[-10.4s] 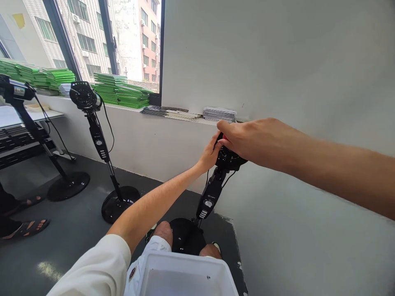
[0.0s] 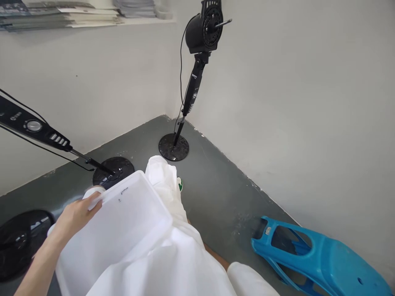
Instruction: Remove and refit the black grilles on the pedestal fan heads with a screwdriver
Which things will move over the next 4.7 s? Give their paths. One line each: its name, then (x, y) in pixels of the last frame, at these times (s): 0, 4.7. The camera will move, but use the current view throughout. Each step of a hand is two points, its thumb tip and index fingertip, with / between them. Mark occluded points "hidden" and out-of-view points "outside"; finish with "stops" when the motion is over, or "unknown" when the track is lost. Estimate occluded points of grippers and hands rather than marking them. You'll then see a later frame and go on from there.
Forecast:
white plastic bin: (111, 234) (94, 208)
left hand: (98, 201)/(99, 197) (83, 181)/(88, 178)

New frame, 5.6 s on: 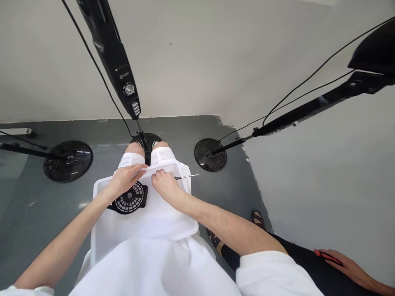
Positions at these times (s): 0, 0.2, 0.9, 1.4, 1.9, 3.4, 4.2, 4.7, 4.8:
white plastic bin: (145, 212) (143, 212) (141, 212) (141, 212) (141, 212) (143, 203) (27, 200) (121, 182) (127, 171)
black round fan grille: (128, 198) (128, 198) (131, 200) (125, 195) (132, 188) (170, 158) (185, 146) (182, 147) (173, 175)
red-handled screwdriver: (178, 178) (176, 180) (178, 187) (181, 193) hidden (194, 176) (202, 162) (197, 170) (191, 190)
left hand: (145, 171)/(147, 168) (145, 172)/(147, 169) (140, 180)/(149, 177) (130, 204)/(148, 191) (131, 191)/(138, 180) (132, 177)/(131, 167) outside (99, 163)/(99, 160) (109, 156)/(110, 150)
right hand: (156, 184)/(157, 179) (154, 188)/(155, 184) (151, 190)/(147, 190) (151, 197)/(149, 201) unknown

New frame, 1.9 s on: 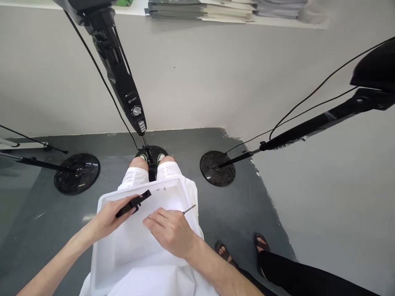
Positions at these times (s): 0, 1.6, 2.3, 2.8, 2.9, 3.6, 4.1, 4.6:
white plastic bin: (141, 233) (143, 223) (31, 217) (122, 198) (128, 187) (137, 201) stops
black round fan grille: (133, 205) (171, 175) (186, 162) (183, 165) (174, 193) (140, 199) (143, 189) (141, 190)
red-handled screwdriver: hidden (196, 195) (204, 179) (199, 189) (192, 210) (176, 213) (171, 209) (170, 210)
left hand: (131, 208)/(139, 197) (133, 194)/(133, 183) outside (103, 178)/(103, 175) (112, 171)/(114, 165) (110, 195)/(114, 194) (151, 264)/(152, 267) (156, 264)/(162, 261)

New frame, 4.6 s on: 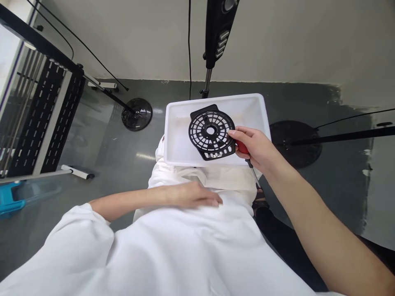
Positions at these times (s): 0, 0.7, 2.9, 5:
left hand: (214, 202)/(218, 204) (210, 177)/(210, 178) unknown

